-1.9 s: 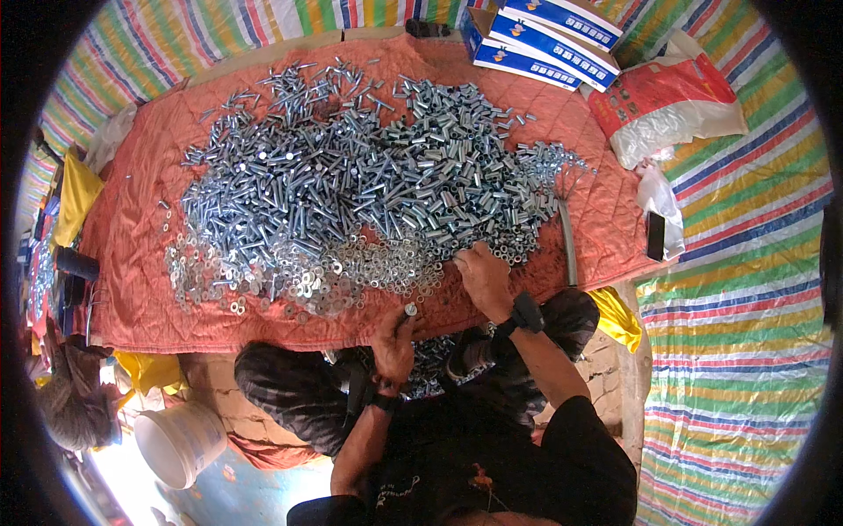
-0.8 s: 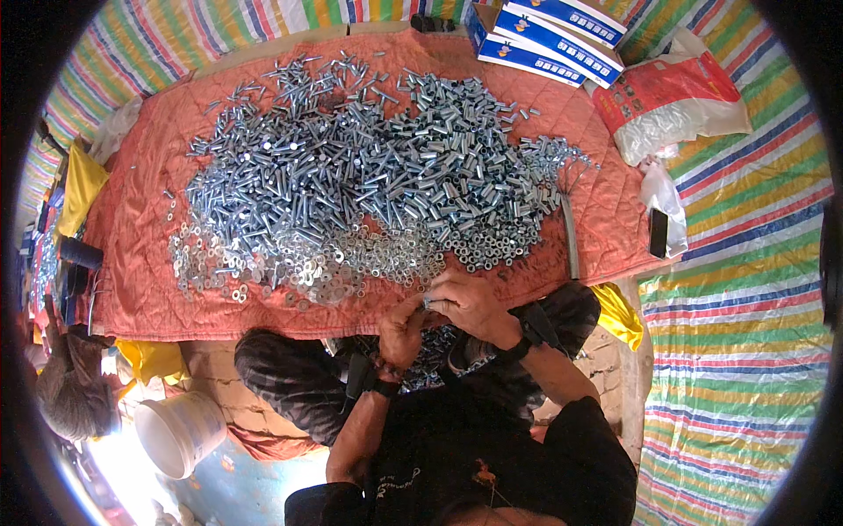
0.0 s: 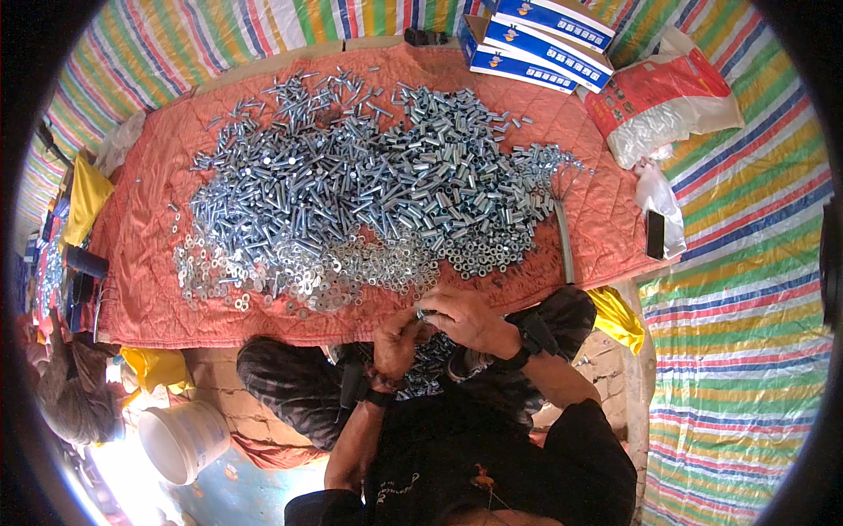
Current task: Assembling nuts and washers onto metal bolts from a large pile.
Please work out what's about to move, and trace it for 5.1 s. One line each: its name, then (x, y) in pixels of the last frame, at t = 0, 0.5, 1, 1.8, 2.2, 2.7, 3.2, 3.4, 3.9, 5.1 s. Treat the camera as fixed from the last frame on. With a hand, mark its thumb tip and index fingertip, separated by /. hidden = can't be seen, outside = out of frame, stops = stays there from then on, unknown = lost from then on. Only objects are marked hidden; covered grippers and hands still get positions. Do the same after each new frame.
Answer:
steel hex nut: (421, 313) (423, 305) (410, 300) hidden hidden hidden hidden hidden hidden hidden
steel bolt: hidden hidden hidden hidden hidden (395, 251) (403, 289) (404, 300) (389, 323) (393, 319)
metal sleeve: hidden hidden hidden (447, 250) (444, 254) (447, 244) (418, 271) (408, 288) (390, 324) hidden
left hand: (415, 321)/(423, 310) (414, 313)/(420, 299) (408, 311)/(413, 297) (389, 228)/(378, 230) (390, 229)/(379, 230) (396, 257)/(396, 246) (400, 296)/(399, 285) (399, 307)/(397, 299) (393, 327)/(399, 312) (394, 321)/(399, 314)
right hand: (428, 319)/(424, 309) (425, 328)/(429, 311) (427, 337)/(424, 324) (442, 254)/(443, 241) (452, 255)/(442, 243) (455, 247)/(449, 236) (423, 276)/(426, 260) (415, 291)/(419, 273) (404, 333)/(403, 310) (423, 296)/(424, 290)

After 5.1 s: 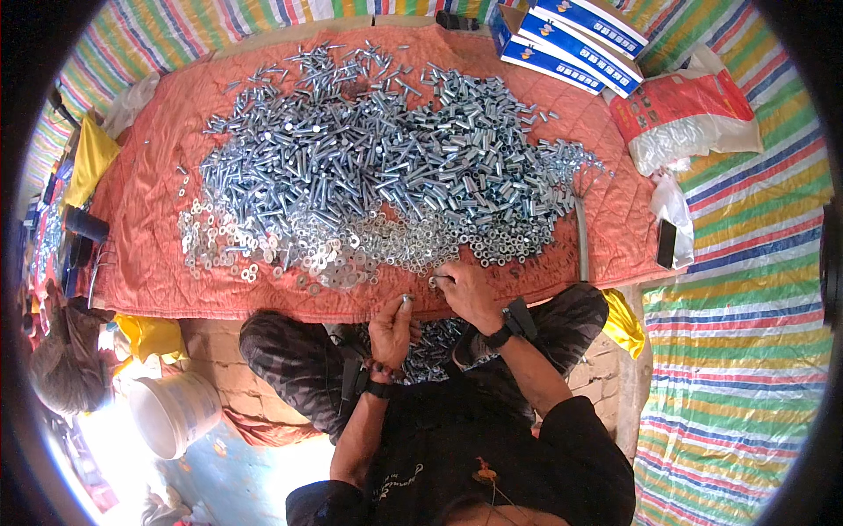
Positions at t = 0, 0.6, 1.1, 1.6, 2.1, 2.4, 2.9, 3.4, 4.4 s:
steel bolt: (406, 301) (412, 299) (424, 290) (424, 291) (433, 288) (437, 290) (435, 298) (432, 294) hidden
steel hex nut: hidden hidden hidden (482, 261) (471, 269) (444, 285) (440, 295) (435, 293) hidden
left hand: (407, 303)/(412, 296) (412, 301)/(409, 292) (419, 298)/(418, 286) (425, 293)/(422, 285) (432, 293)/(432, 284) (434, 296)/(434, 286) (432, 306)/(435, 297) (425, 301)/(428, 287) (377, 289)/(382, 279)
right hand: (438, 279)/(439, 274) (433, 285)/(434, 285) (430, 283)/(427, 284) (484, 265)/(486, 259) (474, 274)/(476, 267) (450, 285)/(451, 281) (443, 301)/(448, 288) (440, 314)/(443, 288) (450, 226)/(460, 221)

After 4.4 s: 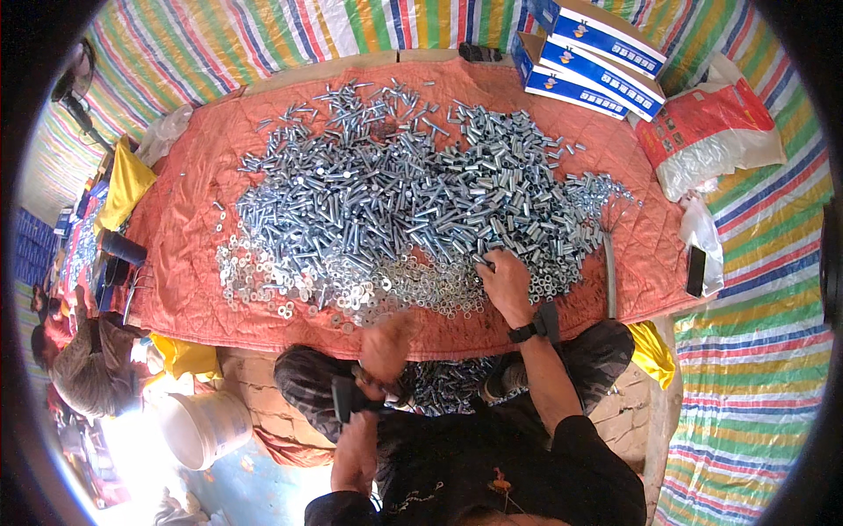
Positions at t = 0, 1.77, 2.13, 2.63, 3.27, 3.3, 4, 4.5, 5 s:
steel bolt: hidden (415, 334) (428, 344) (411, 343) (397, 342) (400, 341) (432, 338) (443, 337) (448, 332)
metal sleeve: (483, 262) (424, 328) (429, 339) (411, 344) hidden hidden hidden hidden hidden
flat metal washer: hidden hidden hidden hidden hidden hidden (466, 315) (447, 332) (451, 330)
left hand: (405, 328)/(410, 319) (409, 334)/(420, 325) (419, 345)/(433, 345) (408, 346)/(425, 341) (394, 343)/(409, 340) (398, 343)/(412, 340) (433, 341)/(435, 334) (441, 342)/(439, 333) (448, 336)/(447, 327)
right hand: (478, 265)/(487, 260) (429, 328)/(431, 318) (432, 337)/(438, 329) (425, 354)/(423, 341) (452, 313)/(451, 306) (460, 312)/(460, 306) (471, 316)/(472, 310) (455, 329)/(452, 328) (494, 312)/(496, 306)

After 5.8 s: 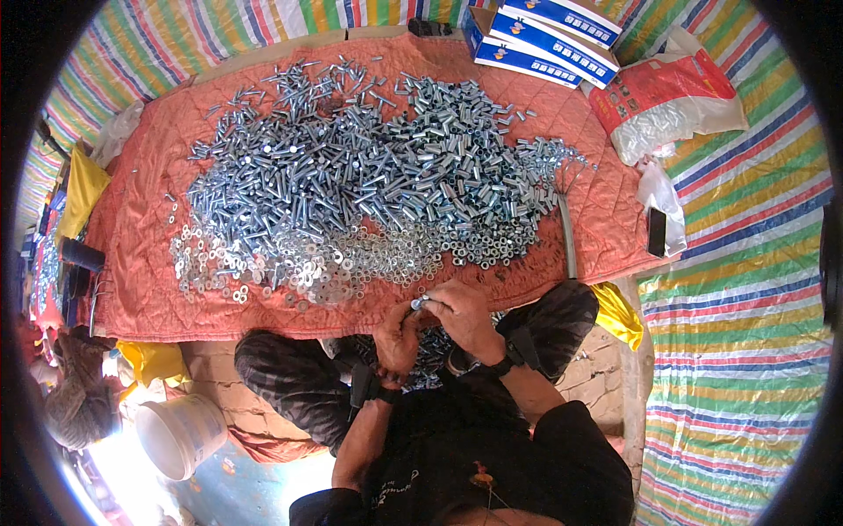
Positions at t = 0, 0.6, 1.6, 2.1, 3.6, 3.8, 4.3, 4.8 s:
steel bolt: hidden hidden hidden hidden (428, 287) (419, 291) (416, 309) (415, 312)
metal sleeve: hidden hidden hidden hidden (447, 275) (443, 290) (438, 303) (423, 308)
left hand: (414, 313)/(415, 304) (414, 321)/(417, 311) (405, 311)/(402, 301) (415, 320)/(414, 312) (413, 299)/(420, 282) (406, 305)/(412, 287) (404, 318)/(404, 307) (402, 321)/(403, 310)
right hand: (433, 303)/(434, 295) (429, 317)/(427, 307) (431, 313)/(426, 319) (453, 252)/(455, 250) (461, 274)/(448, 274) (451, 286)/(443, 279) (434, 306)/(431, 296) (431, 304)/(430, 292)

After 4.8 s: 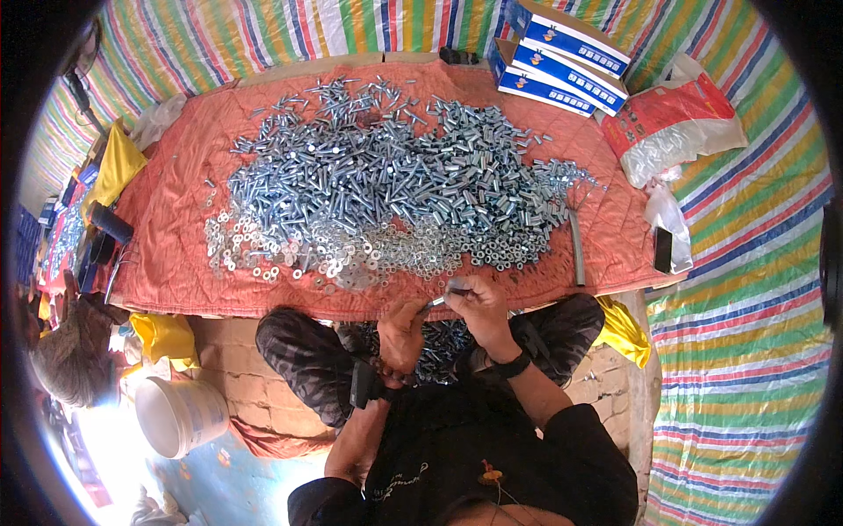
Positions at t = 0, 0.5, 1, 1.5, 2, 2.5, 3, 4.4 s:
steel bolt: (433, 302) (424, 318) (411, 318) (384, 312) (387, 311) (402, 307) (413, 302) (420, 292)
metal sleeve: (441, 299) (426, 314) (410, 317) hidden hidden hidden hidden hidden
flat metal washer: hidden hidden hidden hidden hidden (441, 287) (425, 289) (422, 291)
left hand: (421, 310)/(423, 299) (426, 324)/(424, 310) (412, 319)/(417, 314) (382, 315)/(389, 311) (385, 316)/(391, 313) (401, 316)/(404, 309) (409, 311)/(411, 304) (418, 300)/(423, 296)
right hand: (448, 295)/(449, 284) (432, 312)/(434, 305) (412, 303)/(414, 299) (389, 282)/(391, 274) (454, 273)/(455, 273) (445, 286)/(447, 282) (430, 289)/(428, 291) (463, 259)/(468, 254)

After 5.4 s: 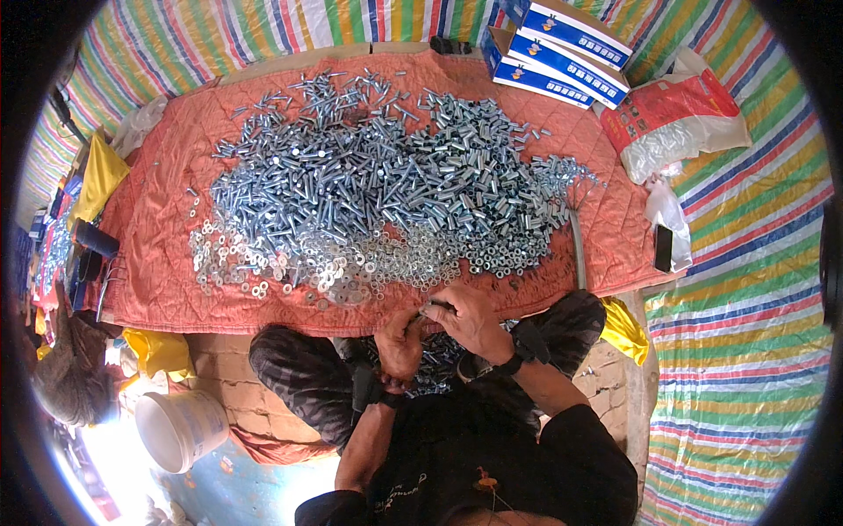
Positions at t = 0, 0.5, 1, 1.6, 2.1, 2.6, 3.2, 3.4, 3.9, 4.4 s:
steel bolt: hidden hidden hidden hidden hidden hidden (399, 247) (413, 257) (418, 276) (417, 306)
metal sleeve: hidden hidden hidden hidden hidden (430, 237) (442, 246) (439, 253) (435, 269) (427, 296)
left hand: (419, 319)/(420, 310) (411, 314)/(412, 305) (409, 310)/(411, 303) (414, 312)/(415, 304) (405, 265)/(401, 267) (399, 226)/(383, 229) (407, 252)/(403, 233) (400, 262)/(397, 246) (407, 284)/(416, 270) (410, 308)/(422, 300)
right hand: (432, 310)/(437, 302) (449, 306)/(435, 307) (436, 312)/(423, 319) (436, 314)/(433, 316) (441, 237)/(447, 231) (428, 244)/(435, 237) (443, 255)/(434, 258) (440, 261)/(429, 268) (437, 277)/(428, 282) (425, 312)/(428, 309)

